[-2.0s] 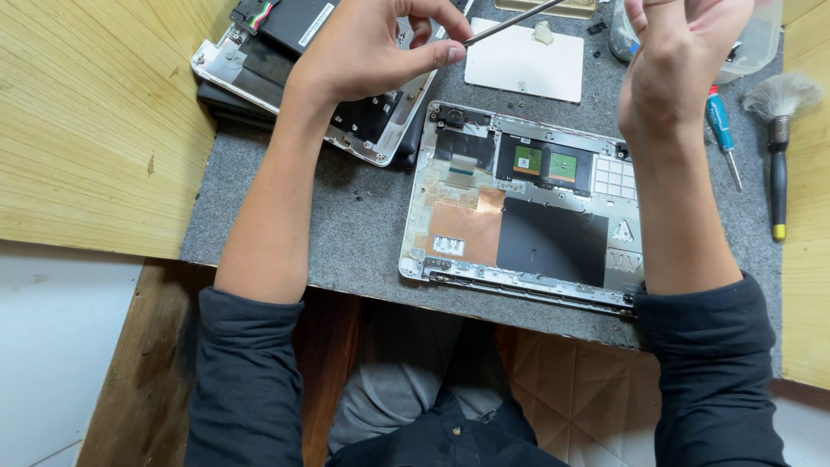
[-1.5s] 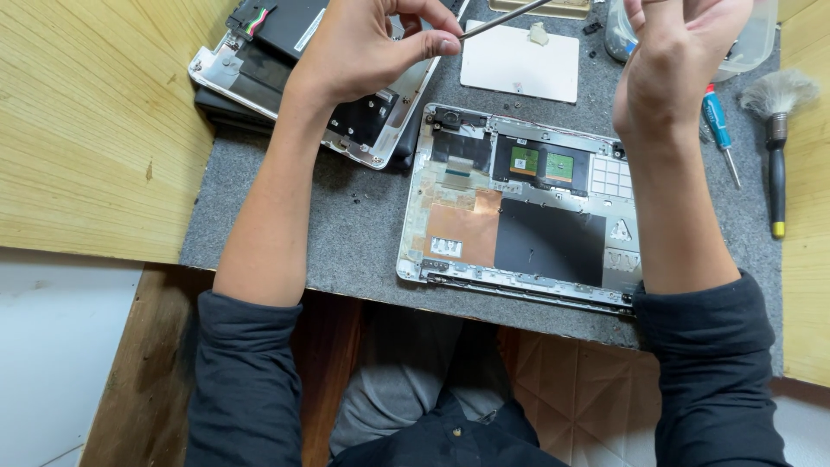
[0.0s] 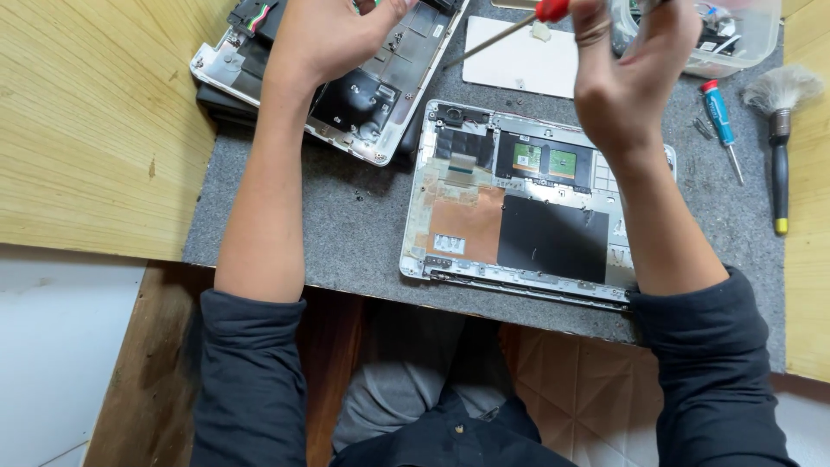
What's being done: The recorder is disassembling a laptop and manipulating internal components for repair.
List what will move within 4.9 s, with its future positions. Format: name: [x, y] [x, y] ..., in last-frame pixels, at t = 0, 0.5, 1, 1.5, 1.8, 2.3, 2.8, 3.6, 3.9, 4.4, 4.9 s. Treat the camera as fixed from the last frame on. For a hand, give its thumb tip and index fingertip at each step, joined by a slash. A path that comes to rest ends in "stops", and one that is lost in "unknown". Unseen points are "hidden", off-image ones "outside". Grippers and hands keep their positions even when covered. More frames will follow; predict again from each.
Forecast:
red and black screwdriver: [547, 10] [493, 53] [490, 55] [487, 62] [486, 59] [482, 64] [461, 51] [460, 36] [442, 18] [443, 26] [436, 35]
left hand: outside/[387, 17] [410, 7]/[388, 31] [410, 8]/[387, 31] [463, 71]/[466, 49] [461, 72]/[463, 50] [460, 103]/[451, 84] [438, 84]/[462, 85] [451, 78]/[462, 53] [432, 61]/[447, 53] [436, 76]/[417, 49] [421, 78]/[432, 61]
right hand: [586, 2]/[584, 20] [507, 47]/[521, 38] [506, 52]/[517, 45] [495, 60]/[505, 55] [496, 58]/[506, 50] [479, 66]/[496, 57] [477, 58]/[496, 19] [456, 8]/outside [453, 18]/outside [408, 46]/[447, 10] [444, 28]/outside

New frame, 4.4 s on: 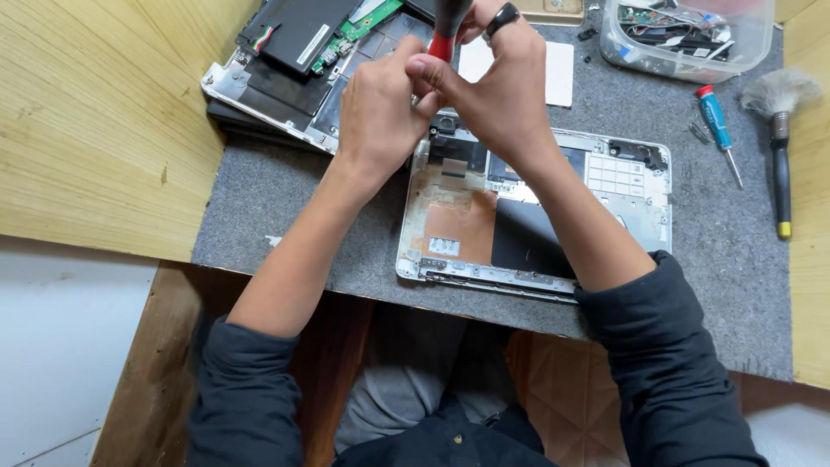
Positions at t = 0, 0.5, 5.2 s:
red and black screwdriver: [442, 45] [435, 53] [813, 124]
left hand: [439, 91]/[420, 67] [425, 93]/[435, 77] [521, 67]/[537, 64]
right hand: [410, 64]/[444, 31] [440, 47]/[433, 18] [775, 99]/outside

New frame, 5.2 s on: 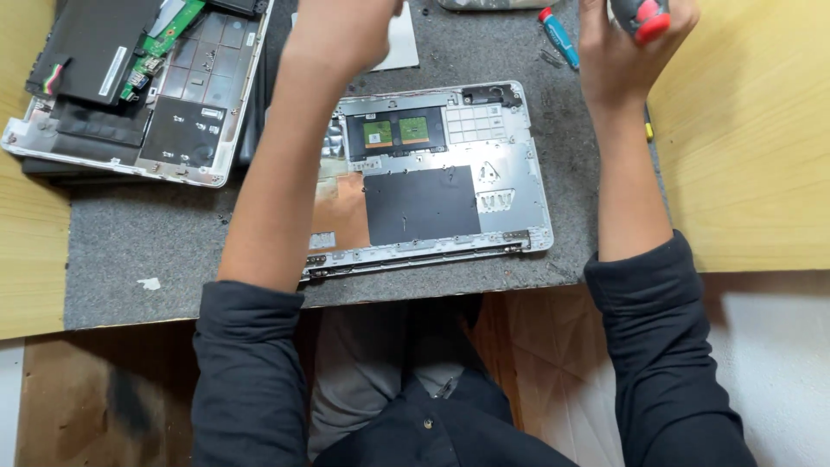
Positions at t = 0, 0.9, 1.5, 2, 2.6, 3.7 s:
red and black screwdriver: [635, 13] outside outside outside outside [561, 16]
left hand: [359, 28]/[373, 21] [359, 53]/[362, 46] outside outside outside [472, 57]/[473, 54]
right hand: outside outside outside outside outside outside/[577, 21]

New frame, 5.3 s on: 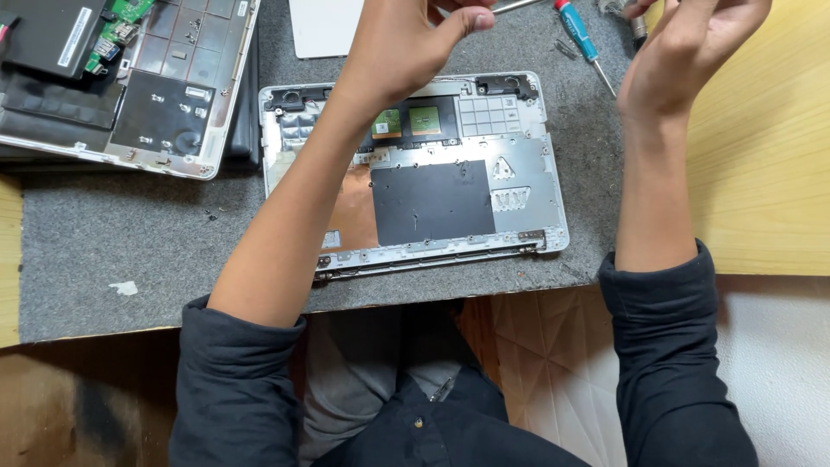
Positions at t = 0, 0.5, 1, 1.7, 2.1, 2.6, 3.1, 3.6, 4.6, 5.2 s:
red and black screwdriver: [525, 3] hidden hidden outside outside outside outside [602, 12] [607, 13] [610, 9]
small black screw: hidden hidden hidden hidden hidden hidden [492, 51] [492, 84] stops
right hand: outside outside outside outside outside [700, 19]/outside outside outside/[614, 27] outside/[621, 23] outside/[626, 16]

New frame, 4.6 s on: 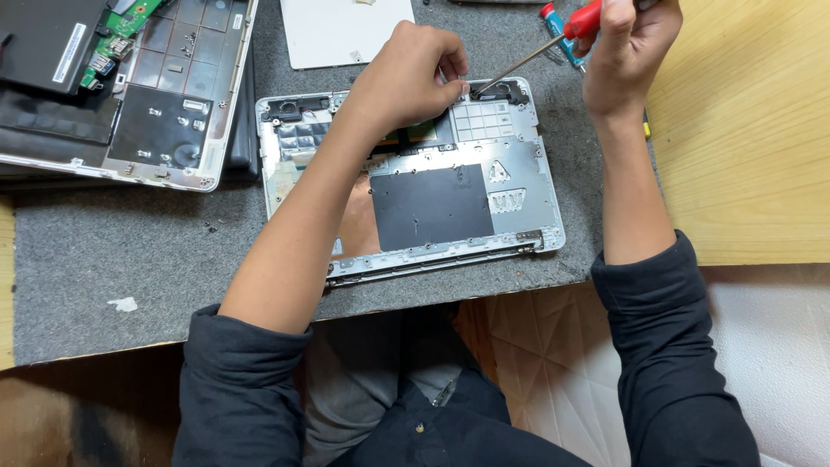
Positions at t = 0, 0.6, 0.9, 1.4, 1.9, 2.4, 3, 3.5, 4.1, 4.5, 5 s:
red and black screwdriver: [584, 21] [586, 17] [586, 19] [588, 18] [580, 22] [578, 23] [561, 40] [564, 37] [588, 21] [613, 15] [622, 17]
small black screw: [476, 93] [475, 89] [476, 90] [475, 90] [477, 89] [476, 88] [477, 90] [475, 90] [477, 71] [483, 54] [486, 52]
left hand: [462, 85]/[459, 75] [470, 95]/[459, 75] [470, 94]/[461, 75] [467, 92]/[461, 74] [467, 93]/[459, 76] [469, 95]/[460, 74] [467, 89]/[459, 71] [467, 91]/[457, 72] [472, 88]/[466, 72] [479, 69]/[478, 56] [481, 54]/[481, 49]
right hand: outside/[597, 30] outside/[601, 24] outside/[598, 27] outside/[600, 29] outside/[599, 29] outside/[607, 31] [589, 14]/[580, 20] [596, 11]/[587, 18] [628, 4]/[627, 26] [661, 23]/[644, 14] [681, 26]/[656, 8]

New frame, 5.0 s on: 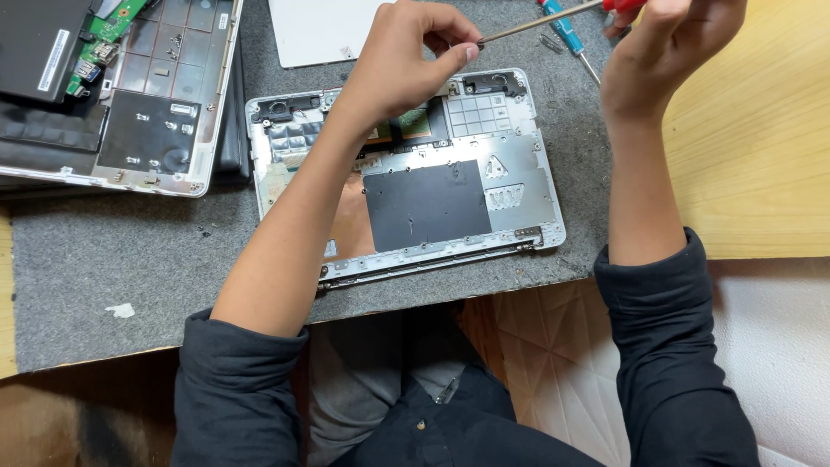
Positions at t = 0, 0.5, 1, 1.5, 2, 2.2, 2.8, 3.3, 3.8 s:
red and black screwdriver: [620, 3] [537, 5] [508, 3] [502, 4] hidden hidden hidden hidden hidden
small black screw: [480, 44] [481, 19] [480, 11] [480, 7] hidden hidden hidden hidden hidden
left hand: [475, 47]/[475, 41] [474, 28]/[472, 20] [473, 20]/[478, 19] [475, 18]/[476, 27] [477, 14]/[480, 27] [476, 16]/[480, 27] [475, 14]/[482, 21] [481, 11]/[477, 17] [476, 8]/outside
right hand: [681, 11]/outside outside outside outside outside outside outside outside outside

